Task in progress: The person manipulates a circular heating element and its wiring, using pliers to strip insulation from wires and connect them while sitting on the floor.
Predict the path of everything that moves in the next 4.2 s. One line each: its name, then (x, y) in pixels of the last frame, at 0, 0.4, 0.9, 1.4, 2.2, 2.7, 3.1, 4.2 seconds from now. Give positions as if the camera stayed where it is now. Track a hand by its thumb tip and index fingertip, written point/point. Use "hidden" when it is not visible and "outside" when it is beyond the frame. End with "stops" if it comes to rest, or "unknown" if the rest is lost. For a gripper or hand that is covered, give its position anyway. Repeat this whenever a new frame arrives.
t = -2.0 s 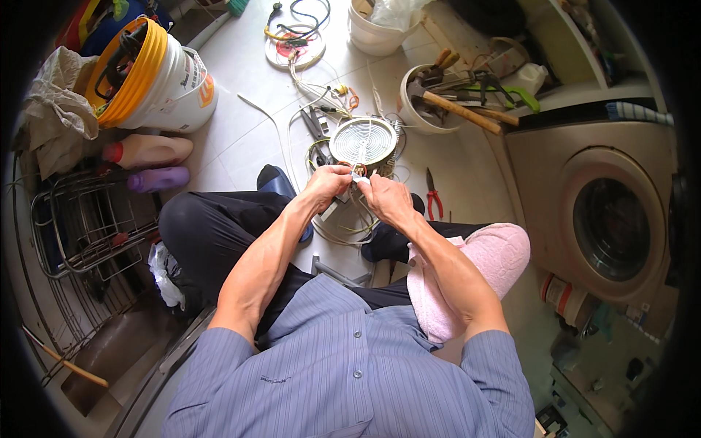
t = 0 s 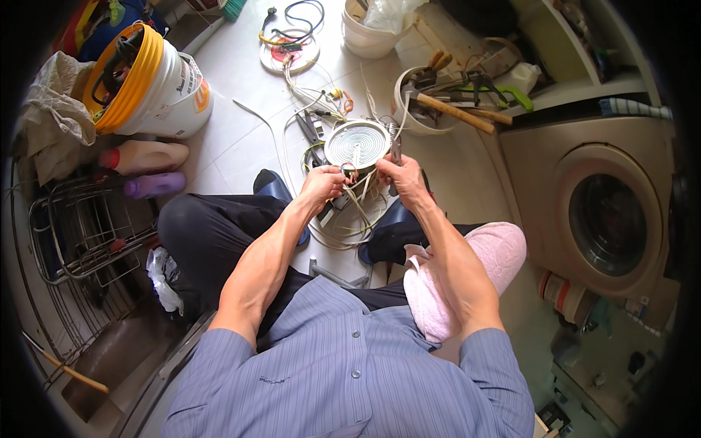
grey metal utility knife: (395, 162) (378, 187) (411, 171) (444, 161) (445, 149) (429, 150) (425, 151) (423, 154)
white sleeved wire: (394, 146) (367, 176) (399, 159) (430, 150) (425, 153) (411, 153) (408, 149) (404, 147)
left hand: (344, 174)/(344, 174) (351, 172)/(355, 170) (360, 189)/(364, 169) (371, 205)/(374, 202) (360, 216)/(366, 206) (353, 187)/(351, 183) (357, 180)/(353, 173) (358, 176)/(359, 174)
right hand: (377, 161)/(378, 165) (362, 194)/(358, 198) (392, 171)/(390, 177) (434, 143)/(428, 148) (432, 137)/(425, 143) (414, 140)/(410, 145) (412, 139)/(407, 143) (409, 142)/(408, 144)

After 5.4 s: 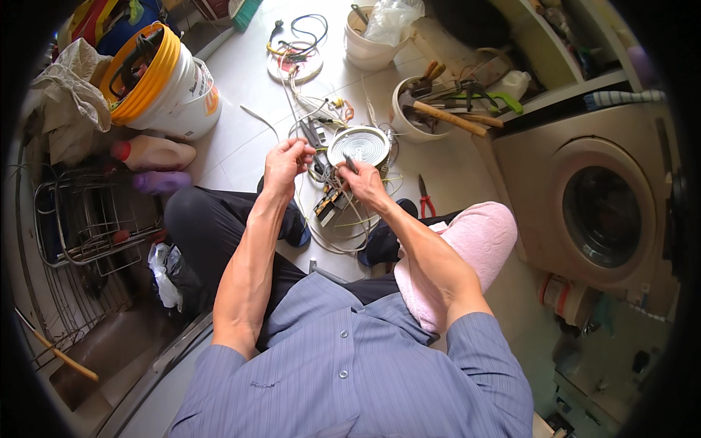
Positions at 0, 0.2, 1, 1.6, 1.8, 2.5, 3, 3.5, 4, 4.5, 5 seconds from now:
grey metal utility knife: (350, 165) (364, 144) (418, 151) (428, 144) (417, 148) (339, 183) (362, 166) (373, 147) (389, 182) (411, 204) (432, 201)
white sleeved wire: (312, 157) (338, 148) (398, 160) (409, 156) (403, 160) (331, 185) (347, 172) (357, 179) (366, 201) (393, 190) (428, 185)
left hand: (304, 142)/(309, 141) (332, 161)/(338, 163) (364, 201)/(364, 200) (361, 199)/(360, 201) (360, 201)/(357, 205) (300, 170)/(309, 173) (316, 165)/(322, 169) (337, 191)/(343, 186) (343, 201)/(336, 197) (344, 202)/(340, 202) (327, 195)/(328, 196)
right hand: (341, 170)/(340, 172) (351, 145)/(347, 148) (406, 142)/(403, 145) (416, 140)/(413, 142) (404, 140)/(401, 144) (350, 188)/(350, 179) (361, 167)/(363, 168) (356, 143)/(350, 149) (375, 175)/(366, 183) (392, 196)/(382, 203) (431, 180)/(416, 184)

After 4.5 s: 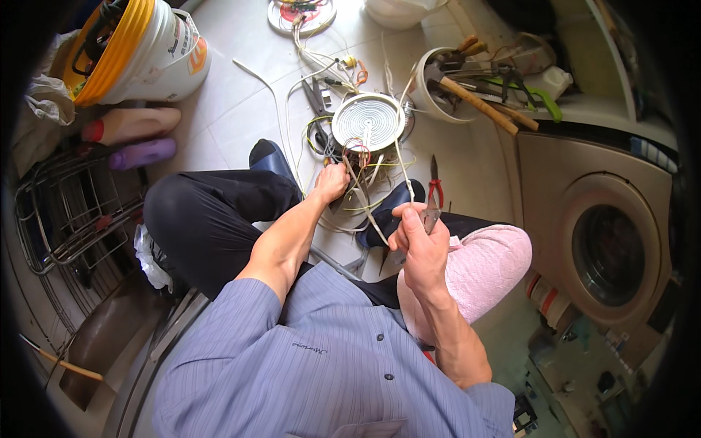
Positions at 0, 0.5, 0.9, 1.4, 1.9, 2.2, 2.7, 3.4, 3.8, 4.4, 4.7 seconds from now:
grey metal utility knife: (429, 219) (455, 226) (468, 234) (472, 205) (440, 153) (436, 122) (452, 122) (427, 118) (422, 121) stops
white sleeved wire: (411, 199) (454, 207) (455, 203) (456, 197) (423, 140) (419, 115) (438, 100) (406, 103) (399, 113) (401, 116) (402, 119)
left hand: (346, 174)/(341, 174) (327, 169)/(328, 168) (366, 159)/(374, 151) (385, 164)/(394, 161) (384, 154)/(389, 149) (387, 125)/(386, 123) (408, 115)/(413, 121) (380, 116)/(384, 121) (375, 137)/(372, 146) (378, 141)/(378, 149) (380, 139)/(378, 148)
right hand: (409, 207)/(396, 211) (459, 202)/(441, 202) (475, 210)/(455, 213) (443, 192)/(438, 180) (412, 148)/(404, 145) (405, 119)/(396, 121) (428, 113)/(415, 113) (392, 118)/(384, 112) (393, 123)/(384, 126) (399, 127)/(383, 129) (398, 129)/(383, 132)

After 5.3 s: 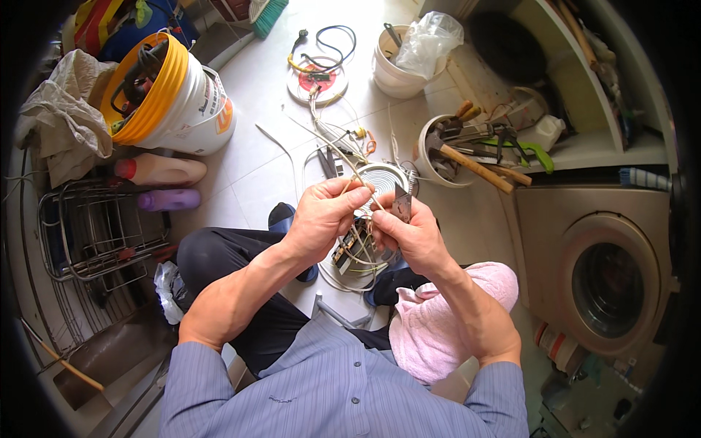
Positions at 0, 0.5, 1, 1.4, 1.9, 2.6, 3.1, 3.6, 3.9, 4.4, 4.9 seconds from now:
grey metal utility knife: (401, 208) (399, 209) (418, 204) (427, 214) (424, 218) (419, 216) (424, 213) (424, 213) (422, 218) (432, 201) (430, 224)
white sleeved wire: (375, 201) (374, 201) (385, 203) (387, 221) (401, 216) (391, 218) (399, 233) (397, 232) (388, 236) (394, 217) (398, 220)
left hand: (365, 189)/(373, 189) (373, 188)/(378, 192) (359, 184)/(359, 193) (330, 168)/(327, 181) (382, 193)/(391, 193) (389, 223)/(389, 227) (390, 218)/(393, 221) (387, 215)/(390, 223) (369, 194)/(387, 195) (389, 215)/(386, 179) (392, 224)/(395, 201)
right hand: (378, 212)/(372, 216) (378, 208)/(375, 217) (397, 205)/(393, 216) (410, 213)/(407, 222) (408, 215)/(397, 224) (398, 214)/(401, 212) (407, 212)/(400, 220) (401, 214)/(396, 221) (401, 215)/(397, 222) (419, 198)/(420, 191) (408, 223)/(409, 216)

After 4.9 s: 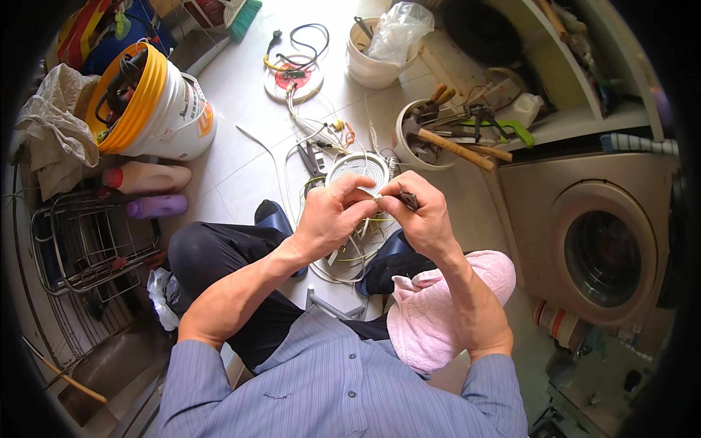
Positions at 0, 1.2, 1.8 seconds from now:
white sleeved wire: (376, 199) (379, 202) (382, 216)
left hand: (370, 204)/(372, 182) (375, 206)/(380, 207) (377, 220)/(373, 219)
right hand: (386, 201)/(386, 194) (388, 203)/(384, 192) (390, 221)/(387, 212)

